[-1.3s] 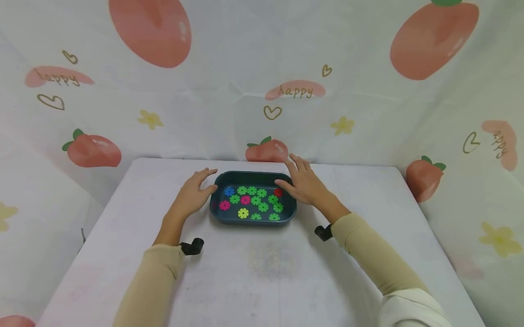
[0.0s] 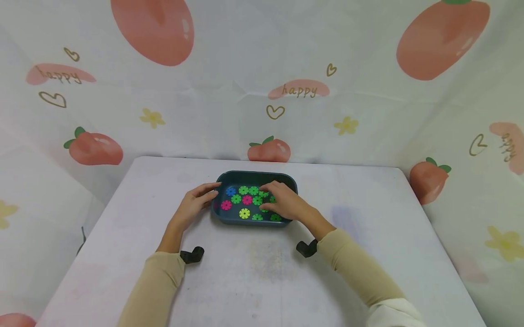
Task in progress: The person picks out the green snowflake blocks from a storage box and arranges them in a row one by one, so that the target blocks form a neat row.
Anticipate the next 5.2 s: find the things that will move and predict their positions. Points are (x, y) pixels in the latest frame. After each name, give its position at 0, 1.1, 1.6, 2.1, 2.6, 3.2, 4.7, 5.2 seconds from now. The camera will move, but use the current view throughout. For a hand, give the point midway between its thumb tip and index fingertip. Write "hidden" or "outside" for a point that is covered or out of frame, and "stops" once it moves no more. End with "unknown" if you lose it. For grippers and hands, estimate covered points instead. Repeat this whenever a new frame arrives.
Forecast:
green snowflake block: (264, 207) (263, 207) (260, 208) (260, 196) (274, 180) (299, 173) (306, 189) (306, 189)
right hand: (257, 200) (260, 209) (258, 209) (258, 196) (274, 179) (299, 172) (307, 188) (310, 177)

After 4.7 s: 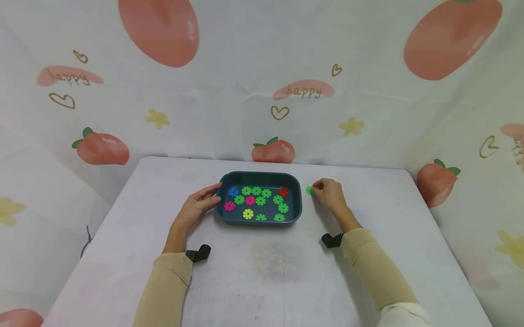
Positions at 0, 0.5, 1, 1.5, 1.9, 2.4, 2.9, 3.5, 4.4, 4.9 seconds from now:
right hand: (311, 189) (314, 179) (305, 169) (292, 176) (277, 185) (261, 194) (254, 203) (252, 209) (257, 219) (259, 219)

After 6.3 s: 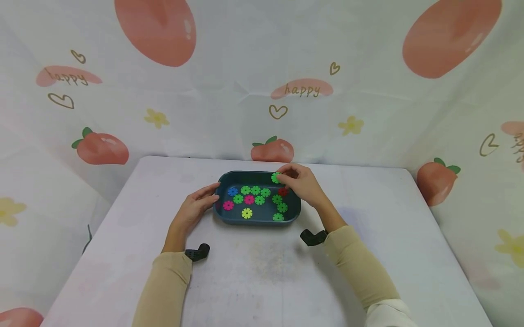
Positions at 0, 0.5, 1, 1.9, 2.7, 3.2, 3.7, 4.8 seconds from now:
green snowflake block: (276, 177) (293, 176) (311, 176) (319, 188) stops
right hand: (275, 176) (293, 173) (312, 173) (322, 186) (323, 186) (326, 175) (318, 172) (286, 179)

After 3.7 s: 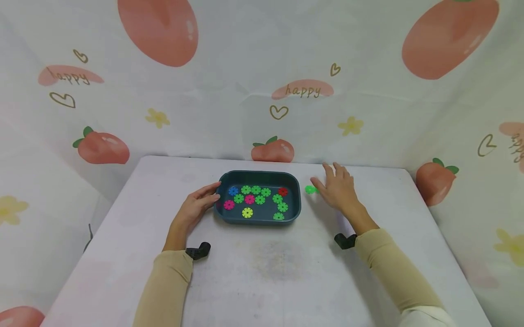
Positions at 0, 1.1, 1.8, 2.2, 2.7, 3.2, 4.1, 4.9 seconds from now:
green snowflake block: (260, 200) (260, 200) (260, 200) (260, 200) (260, 200) (260, 200) (260, 200) (265, 184)
right hand: (318, 172) (287, 179) (264, 187) (255, 193) (251, 199) (253, 201) (256, 202) (262, 183)

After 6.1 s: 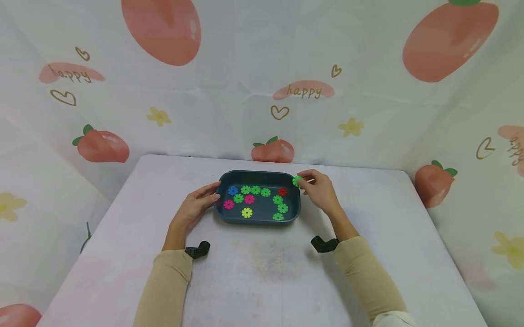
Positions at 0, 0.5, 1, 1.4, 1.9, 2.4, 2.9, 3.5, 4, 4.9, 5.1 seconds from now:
green snowflake block: (297, 181) (312, 183) (326, 187) (333, 188) (329, 190) stops
right hand: (296, 178) (312, 180) (327, 185) (335, 187) (332, 189) (331, 191) (334, 177) (328, 174) (315, 175) (291, 183) (283, 187)

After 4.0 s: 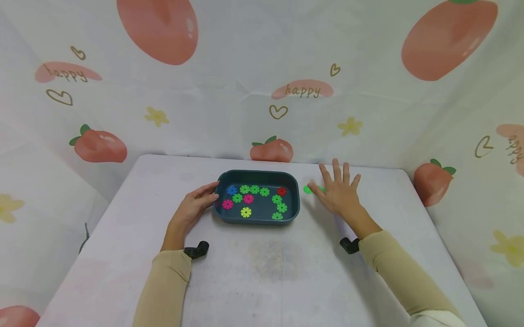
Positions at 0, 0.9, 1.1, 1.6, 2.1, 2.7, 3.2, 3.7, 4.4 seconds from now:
green snowflake block: (277, 216) (277, 216) (277, 216) (277, 216) (277, 216) (277, 216) (276, 215) (270, 207) (275, 191)
right hand: (314, 174) (290, 183) (282, 186) (271, 198) (266, 209) (270, 216) (273, 218) (267, 211) (271, 192)

